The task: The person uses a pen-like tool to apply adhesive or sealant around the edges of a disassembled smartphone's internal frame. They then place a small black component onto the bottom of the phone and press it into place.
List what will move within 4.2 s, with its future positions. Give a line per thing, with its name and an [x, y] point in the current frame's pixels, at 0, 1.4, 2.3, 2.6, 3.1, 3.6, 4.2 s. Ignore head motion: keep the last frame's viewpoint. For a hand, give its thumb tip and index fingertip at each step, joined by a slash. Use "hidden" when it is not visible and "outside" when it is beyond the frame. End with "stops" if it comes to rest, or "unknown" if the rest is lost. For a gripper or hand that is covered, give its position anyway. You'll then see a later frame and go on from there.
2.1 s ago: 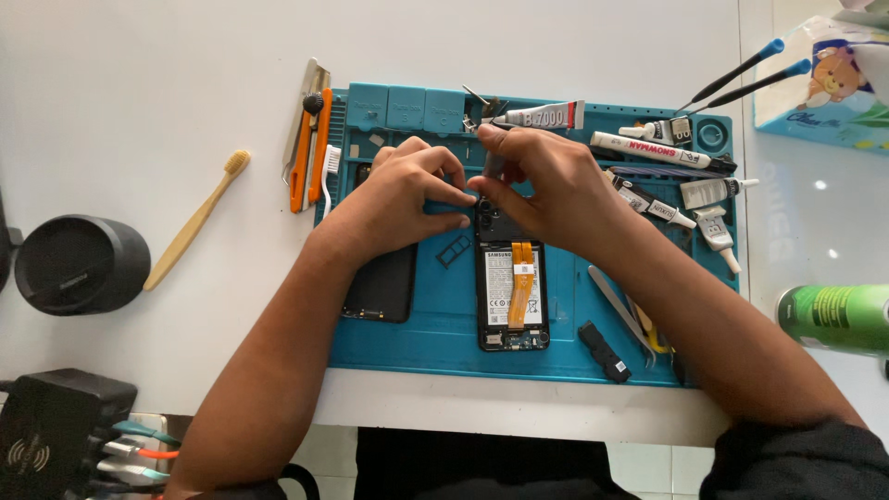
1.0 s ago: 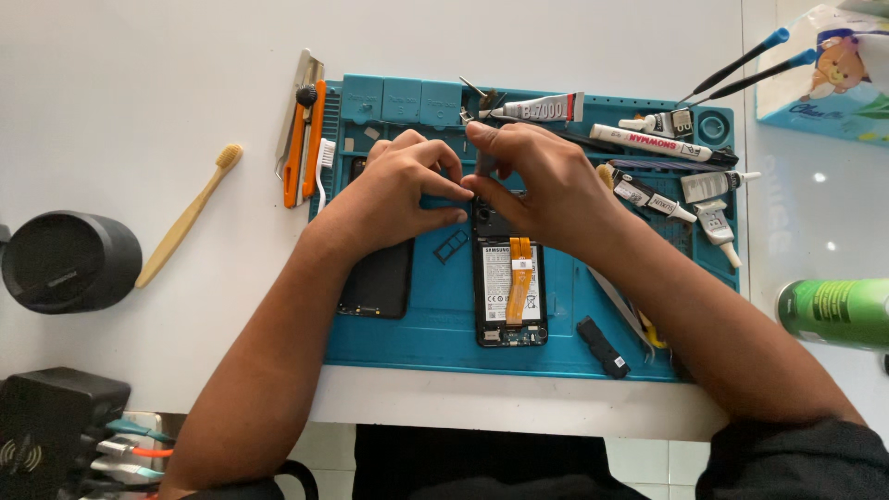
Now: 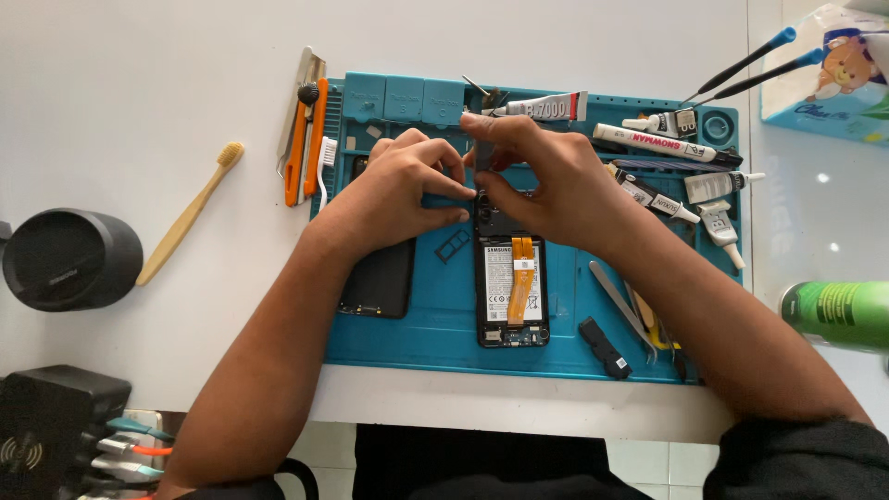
gray pen-like precision screwdriver: [482, 156] [631, 211] [634, 213] [637, 203] [537, 178] [524, 166] [514, 170]
right hand: [482, 180]/[462, 121] [610, 228]/[643, 173] [613, 235]/[640, 183] [616, 225]/[654, 162] [526, 202]/[553, 135] [514, 191]/[541, 126] [508, 195]/[523, 130]

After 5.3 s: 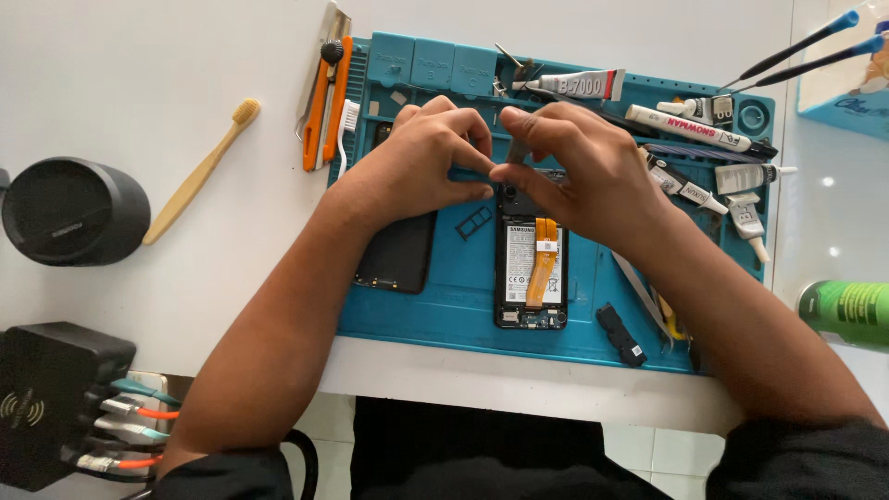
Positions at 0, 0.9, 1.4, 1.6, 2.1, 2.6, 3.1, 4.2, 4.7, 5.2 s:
gray pen-like precision screwdriver: [517, 150] [519, 154] [522, 140] [530, 135] [528, 139] [525, 144] [524, 150] [516, 146] [704, 145] [685, 192]
right hand: [511, 166]/[504, 113] [500, 177]/[511, 131] [521, 166]/[511, 120] [514, 165]/[518, 116] [523, 161]/[515, 122] [508, 172]/[516, 122] [510, 182]/[522, 123] [509, 174]/[507, 111] [664, 167]/[733, 90] [658, 211]/[704, 156]

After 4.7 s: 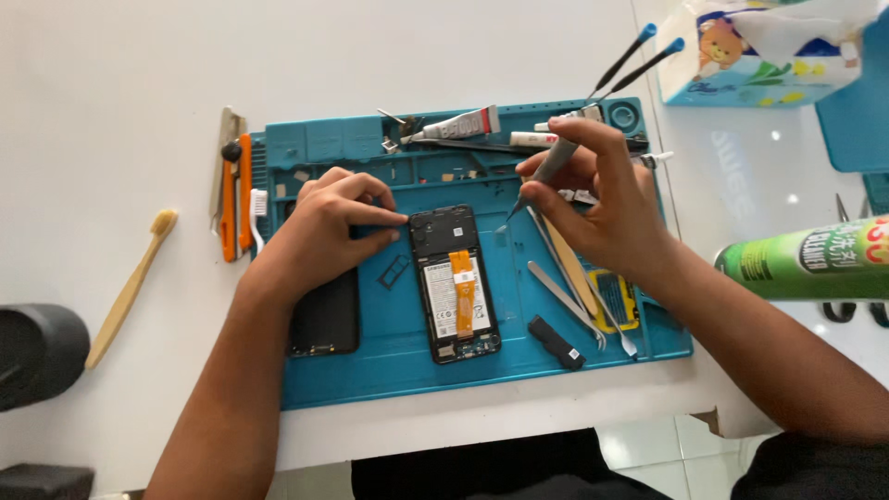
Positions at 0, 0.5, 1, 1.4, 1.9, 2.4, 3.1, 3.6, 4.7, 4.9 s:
gray pen-like precision screwdriver: [550, 164] [557, 204] [552, 205] [564, 200] [564, 195] [465, 199] [426, 214] [425, 212] stops
left hand: [390, 238]/[400, 228] [392, 236]/[403, 223] [390, 236]/[401, 222] [390, 235]/[401, 223] [392, 237]/[399, 226] [395, 235]/[399, 226] [416, 231]/[406, 215] [424, 236]/[405, 218] [418, 262]/[416, 216] [419, 261]/[416, 218]
right hand: [527, 188]/[554, 115] [543, 224]/[559, 171] [539, 226]/[555, 172] [544, 222]/[569, 164] [546, 218]/[584, 151] [452, 228]/[466, 158] [424, 241]/[415, 178] stops

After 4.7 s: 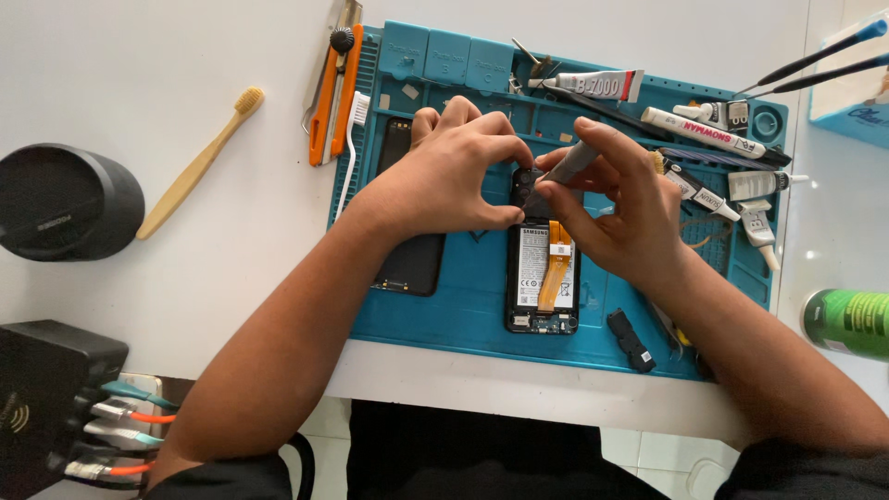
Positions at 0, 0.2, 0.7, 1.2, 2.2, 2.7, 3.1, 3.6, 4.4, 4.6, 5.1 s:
gray pen-like precision screwdriver: [571, 164] [573, 161] [604, 135] [597, 167] [591, 175] [586, 177] [550, 194] [549, 196] [565, 196] stops
left hand: [525, 219]/[534, 169] [525, 218]/[532, 171] [523, 223]/[535, 171] [519, 225]/[531, 171] [514, 221]/[533, 170] [512, 214]/[533, 171] [516, 204]/[532, 169] [519, 198]/[533, 170] [526, 201]/[535, 170] stops
right hand: [545, 196]/[582, 131] [546, 195]/[584, 128] [576, 159]/[627, 91] [569, 196]/[617, 139] [562, 205]/[610, 150] [558, 207]/[603, 154] [533, 223]/[558, 169] [550, 224]/[561, 165] [560, 220]/[584, 170] stops

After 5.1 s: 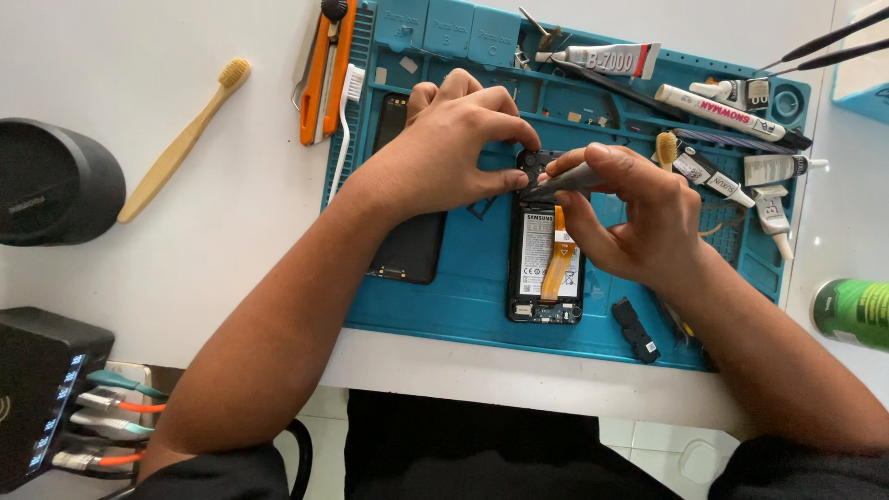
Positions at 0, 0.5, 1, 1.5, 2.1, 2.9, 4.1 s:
gray pen-like precision screwdriver: [574, 178] [576, 171] [578, 171] [547, 180] [544, 179] [552, 181] [548, 187]
left hand: [532, 184]/[542, 153] [522, 183]/[539, 150] [494, 142]/[523, 133] [512, 159]/[524, 150] stops
right hand: [564, 206]/[595, 154] [564, 197]/[603, 141] [558, 196]/[604, 142] [551, 206]/[551, 152] [552, 209]/[551, 151] [536, 193]/[545, 143] [535, 197]/[537, 155]

